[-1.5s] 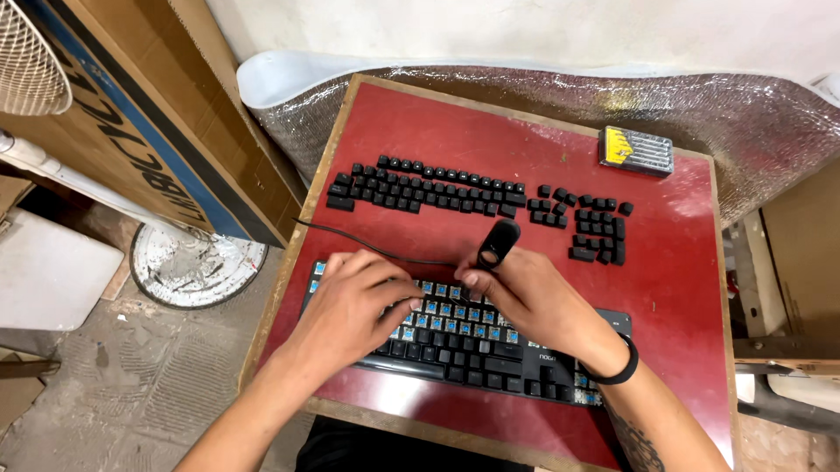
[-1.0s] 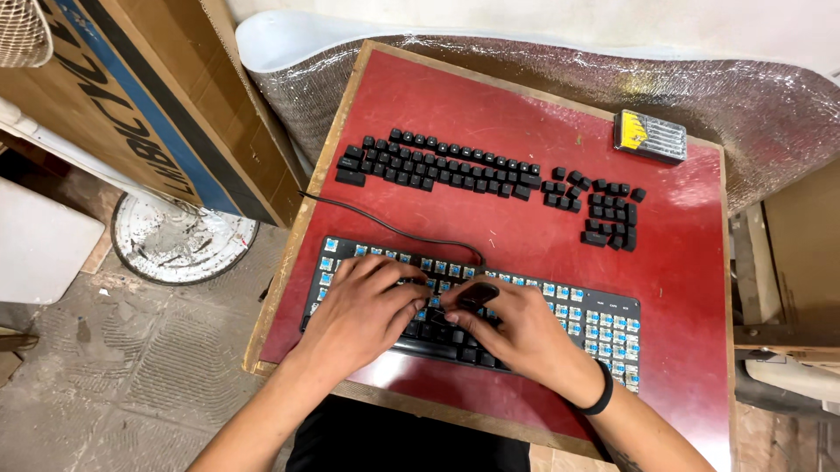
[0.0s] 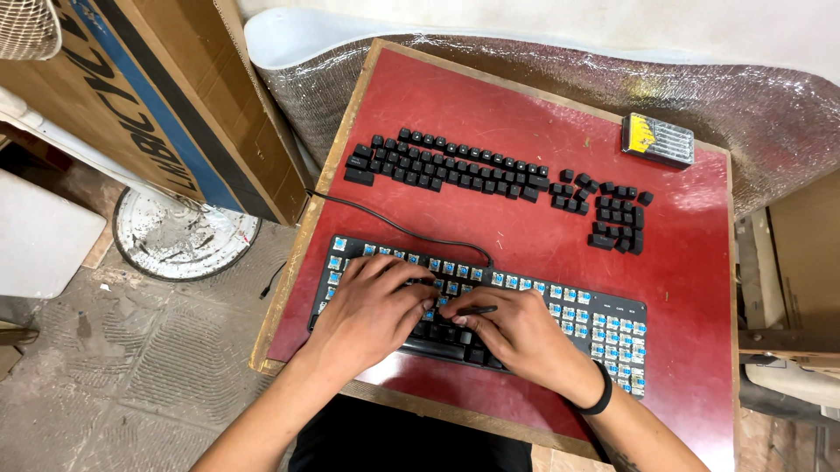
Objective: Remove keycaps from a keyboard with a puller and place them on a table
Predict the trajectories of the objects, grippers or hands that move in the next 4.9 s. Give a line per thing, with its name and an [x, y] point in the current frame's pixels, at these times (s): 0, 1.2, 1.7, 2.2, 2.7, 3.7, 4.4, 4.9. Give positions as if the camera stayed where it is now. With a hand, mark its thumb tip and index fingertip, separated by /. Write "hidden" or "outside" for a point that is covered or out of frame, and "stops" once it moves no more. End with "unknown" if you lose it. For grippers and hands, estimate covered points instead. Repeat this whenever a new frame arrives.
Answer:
black-handled keycap puller: [470, 311] [515, 310] [521, 315] [529, 315] [561, 305] [586, 297] [530, 285] [479, 318]
black keycap: hidden [444, 302] [452, 299] [453, 297] [432, 257] [441, 188] stops
left hand: [428, 302]/[427, 299] [458, 322]/[468, 297] [457, 319]/[451, 289] [455, 315]/[453, 286] [427, 270]/[437, 252] [440, 193]/[443, 185] [446, 300]/[450, 297] [446, 300]/[444, 298]
right hand: [457, 315]/[446, 316] [485, 305]/[468, 307] [488, 308]/[475, 304] [496, 304]/[481, 302] [524, 296]/[516, 288] [549, 287]/[541, 277] [506, 299]/[499, 281] [473, 320]/[461, 319]

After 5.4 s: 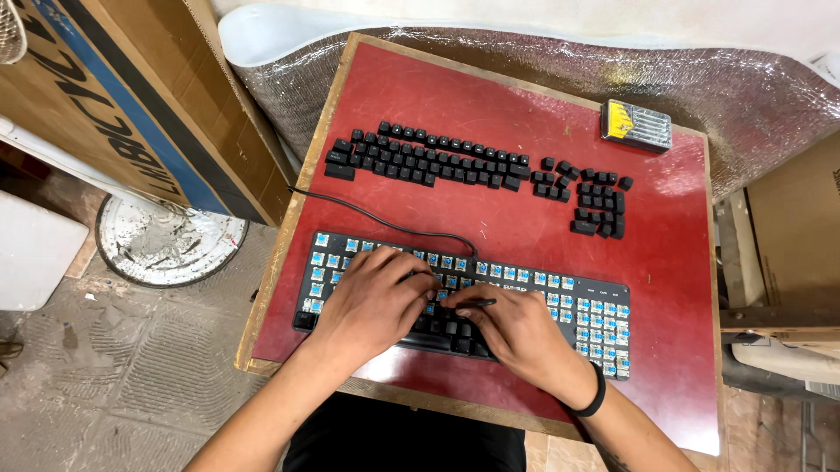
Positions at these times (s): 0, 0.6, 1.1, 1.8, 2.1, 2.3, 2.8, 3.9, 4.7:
black-handled keycap puller: [470, 304] [474, 316] [512, 302] [525, 305] [534, 309] [538, 311] [554, 303] [569, 292] [517, 288]
black keycap: hidden [440, 313] [455, 300] [455, 293] [454, 288] [450, 286] [431, 253] [434, 183] [444, 184]
left hand: [430, 292]/[429, 289] [420, 299]/[428, 290] [433, 296]/[435, 288] [458, 311]/[451, 289] [462, 308]/[455, 280] [457, 304]/[451, 277] [433, 261]/[442, 247] [436, 187]/[430, 177] [450, 291]/[450, 285]
right hand: [460, 303]/[447, 301] [465, 317]/[452, 308] [497, 301]/[482, 298] [502, 297]/[490, 294] [509, 297]/[496, 296] [512, 298]/[498, 298] [536, 297]/[519, 287] [548, 286]/[535, 280] [506, 299]/[493, 290]

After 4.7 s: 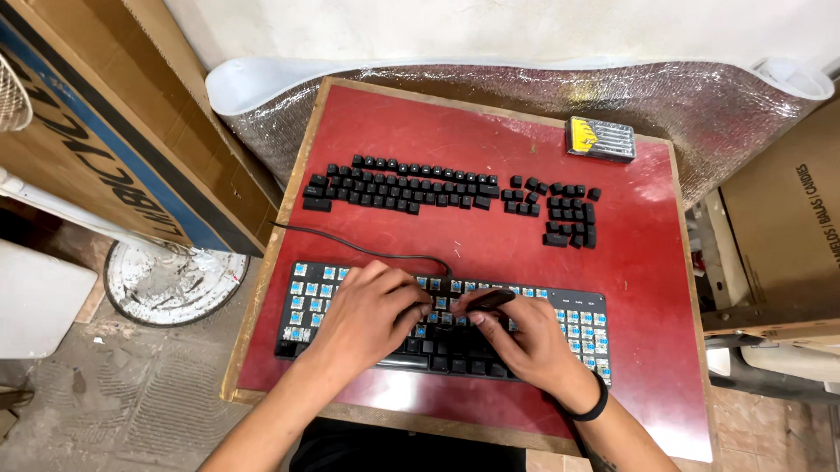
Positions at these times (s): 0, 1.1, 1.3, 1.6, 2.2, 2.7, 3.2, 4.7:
black-handled keycap puller: [484, 302] [484, 314] [495, 302] [505, 304] [528, 341] [531, 291] [496, 283] [530, 281]
black keycap: [440, 333] [432, 329] [436, 320] [444, 314] [446, 320] [443, 304] [457, 305] [474, 305]
left hand: [426, 310]/[427, 304] [426, 308]/[428, 303] [428, 308]/[432, 300] [443, 323]/[440, 311] [440, 333]/[443, 328] [440, 309]/[437, 297] [447, 304]/[434, 311] [441, 313]/[441, 308]
right hand: [474, 313]/[462, 305] [466, 316]/[454, 319] [472, 307]/[460, 309] [479, 307]/[467, 309] [501, 330]/[484, 349] [519, 305]/[509, 314] [454, 316]/[494, 317] [471, 312]/[526, 314]

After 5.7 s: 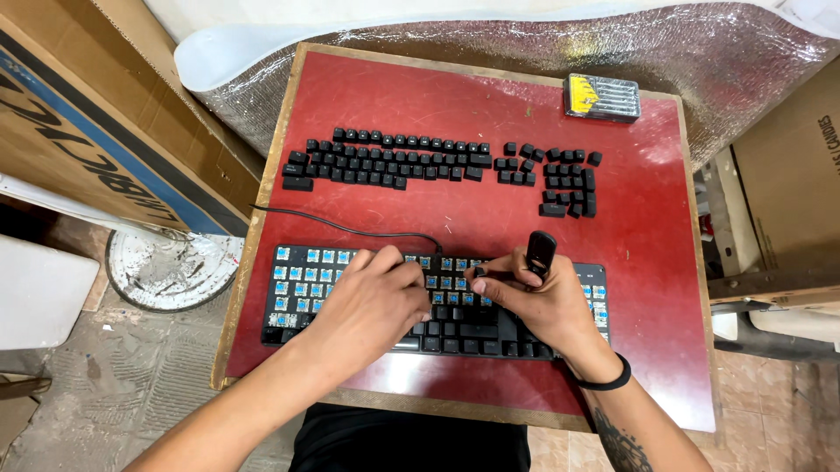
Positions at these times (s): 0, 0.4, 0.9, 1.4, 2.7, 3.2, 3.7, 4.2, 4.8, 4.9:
black-handled keycap puller: [538, 257] [528, 260] [506, 282] [515, 279] [512, 279] [525, 263] [508, 255] [448, 312] [467, 308] [467, 310]
black keycap: [478, 273] [471, 278] [455, 294] [411, 232] [418, 206] [409, 184] stops
left hand: [423, 311]/[414, 312] [427, 311]/[418, 302] [452, 302]/[452, 285] [402, 227]/[400, 225] [415, 207]/[401, 207] [414, 183]/[402, 184] [427, 297]/[426, 293] [424, 305]/[425, 304] stops
right hand: [472, 283]/[529, 290] [465, 288]/[525, 292] [446, 308]/[505, 311] [463, 285]/[516, 305] [468, 278]/[491, 296] [510, 260]/[476, 268] [484, 273]/[483, 253] [437, 316]/[435, 313] [453, 307]/[440, 312] [453, 311]/[441, 313]

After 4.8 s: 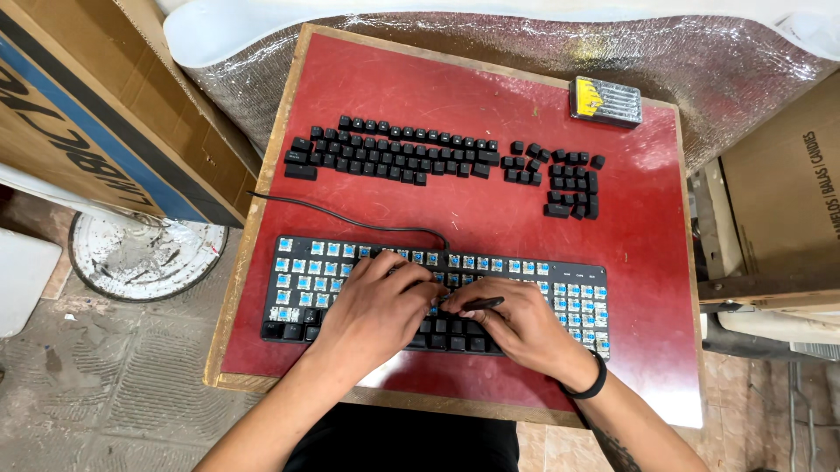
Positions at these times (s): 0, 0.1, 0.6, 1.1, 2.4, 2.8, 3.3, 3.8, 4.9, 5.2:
black-handled keycap puller: [476, 304] [477, 306] [515, 286] [533, 317] [534, 285] [542, 286] [576, 279] stops
black keycap: [442, 311] [443, 310] [451, 300] [448, 300] [479, 293] [477, 291] [505, 281] [508, 280] stops
left hand: [429, 300]/[430, 299] [430, 300]/[431, 299] [442, 309]/[440, 292] [445, 307]/[443, 300] [464, 291]/[450, 298] [474, 294]/[450, 297] [447, 293]/[437, 296] [443, 310]/[446, 308] [447, 310]/[436, 308] [437, 312]/[431, 304]
right hand: [463, 303]/[449, 307] [463, 307]/[450, 309] [484, 292]/[472, 295] [492, 308]/[481, 321] [462, 303]/[519, 313] [464, 301]/[520, 314] [499, 291]/[556, 304] stops

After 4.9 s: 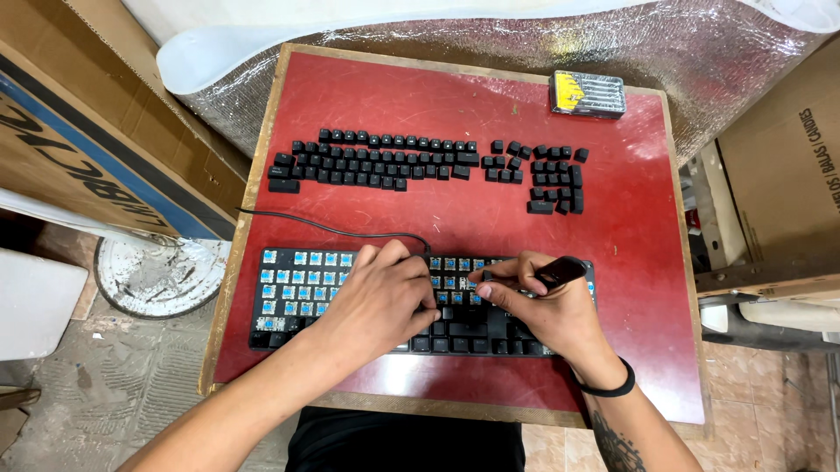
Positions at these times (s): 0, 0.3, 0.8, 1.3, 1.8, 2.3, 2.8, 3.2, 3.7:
black-handled keycap puller: [555, 275] [556, 275] [553, 276] [547, 278] [525, 291] [531, 293] [529, 292] [528, 289] [560, 251]
black keycap: [487, 277] [487, 276] [485, 276] [481, 282] [461, 295] [413, 214] [420, 203] [409, 185] [411, 183]
left hand: [433, 312]/[422, 310] [423, 315]/[417, 306] [431, 311]/[422, 303] [432, 315]/[421, 262] [456, 297]/[459, 282] [412, 223]/[402, 218] [419, 211]/[417, 199] [409, 188]/[402, 183] [427, 263]/[426, 251]
right hand: [477, 288]/[536, 300] [476, 289]/[535, 301] [473, 289]/[533, 302] [473, 294]/[535, 304] [457, 305]/[517, 311] [464, 298]/[527, 306] [464, 297]/[527, 303] [467, 293]/[525, 305] [541, 250]/[508, 265]

